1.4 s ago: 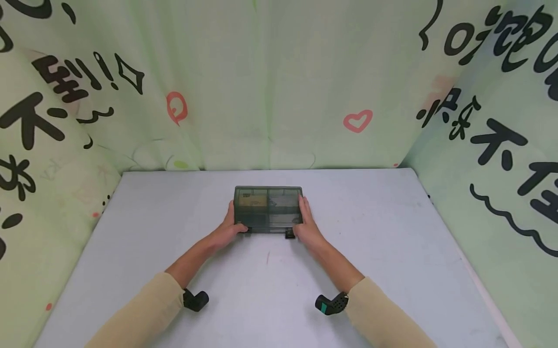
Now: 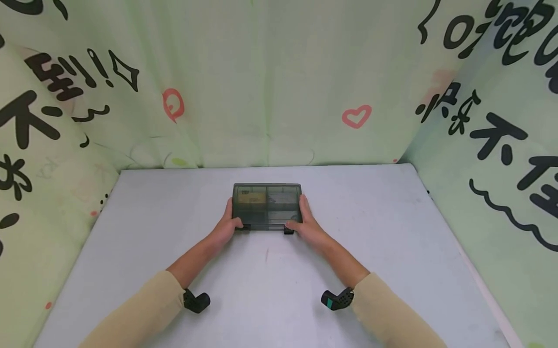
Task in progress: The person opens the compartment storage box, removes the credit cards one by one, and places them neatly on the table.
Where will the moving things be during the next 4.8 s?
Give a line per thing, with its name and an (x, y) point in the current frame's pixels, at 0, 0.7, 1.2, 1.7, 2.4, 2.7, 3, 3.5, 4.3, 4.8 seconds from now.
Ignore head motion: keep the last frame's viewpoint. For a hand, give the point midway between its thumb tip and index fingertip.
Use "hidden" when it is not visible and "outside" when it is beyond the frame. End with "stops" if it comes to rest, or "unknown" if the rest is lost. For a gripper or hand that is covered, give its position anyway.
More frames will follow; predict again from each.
right hand: (302, 206) (300, 207) (303, 208) (305, 209) (309, 194) (312, 180) (310, 172) (309, 168) (303, 171) (309, 178)

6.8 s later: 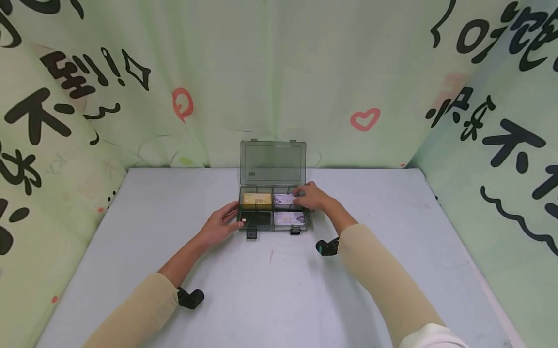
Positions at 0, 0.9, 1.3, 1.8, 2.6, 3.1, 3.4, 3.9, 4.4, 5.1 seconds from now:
pale purple credit card: (288, 200) (288, 200) (289, 201) (289, 201) (294, 198) (309, 193) (317, 194) (326, 196) (329, 205) (329, 205)
right hand: (301, 198) (301, 198) (301, 202) (302, 198) (312, 191) (328, 187) (335, 188) (344, 189) (342, 194) (337, 202)

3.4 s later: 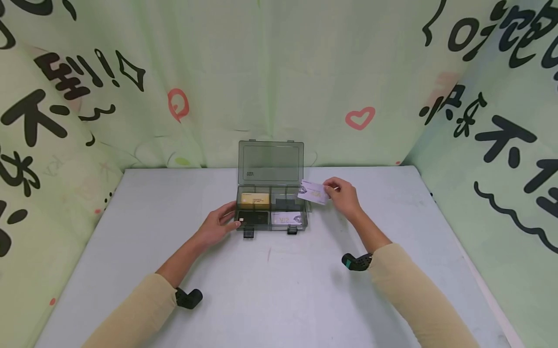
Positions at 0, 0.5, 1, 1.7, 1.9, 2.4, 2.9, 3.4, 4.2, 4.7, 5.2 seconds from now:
pale purple credit card: (314, 192) (322, 195) (325, 203) stops
right hand: (331, 186) (340, 187) (339, 193) (334, 200) (333, 199) (328, 197) (314, 205) (304, 212) stops

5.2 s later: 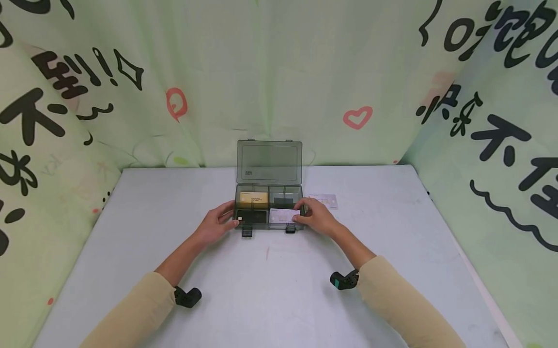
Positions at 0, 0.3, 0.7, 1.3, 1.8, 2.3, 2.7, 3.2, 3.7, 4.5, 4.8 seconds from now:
pale purple credit card: (284, 216) (286, 217) (286, 217) (293, 204) (306, 200) (317, 201) (324, 203) (329, 211) (326, 216) stops
right hand: (302, 214) (304, 217) (304, 215) (311, 203) (323, 200) (335, 199) (341, 198) (346, 203) (341, 211) stops

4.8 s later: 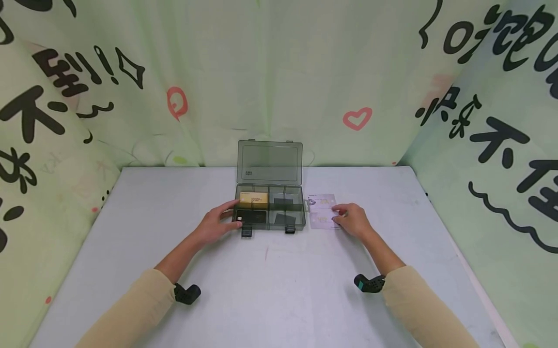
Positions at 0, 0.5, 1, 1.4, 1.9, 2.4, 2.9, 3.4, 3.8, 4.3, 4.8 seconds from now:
right hand: (340, 213) (336, 207) (325, 202) (317, 200) (308, 201) (301, 198) (294, 197) (286, 197) (282, 196) (276, 197) (272, 196)

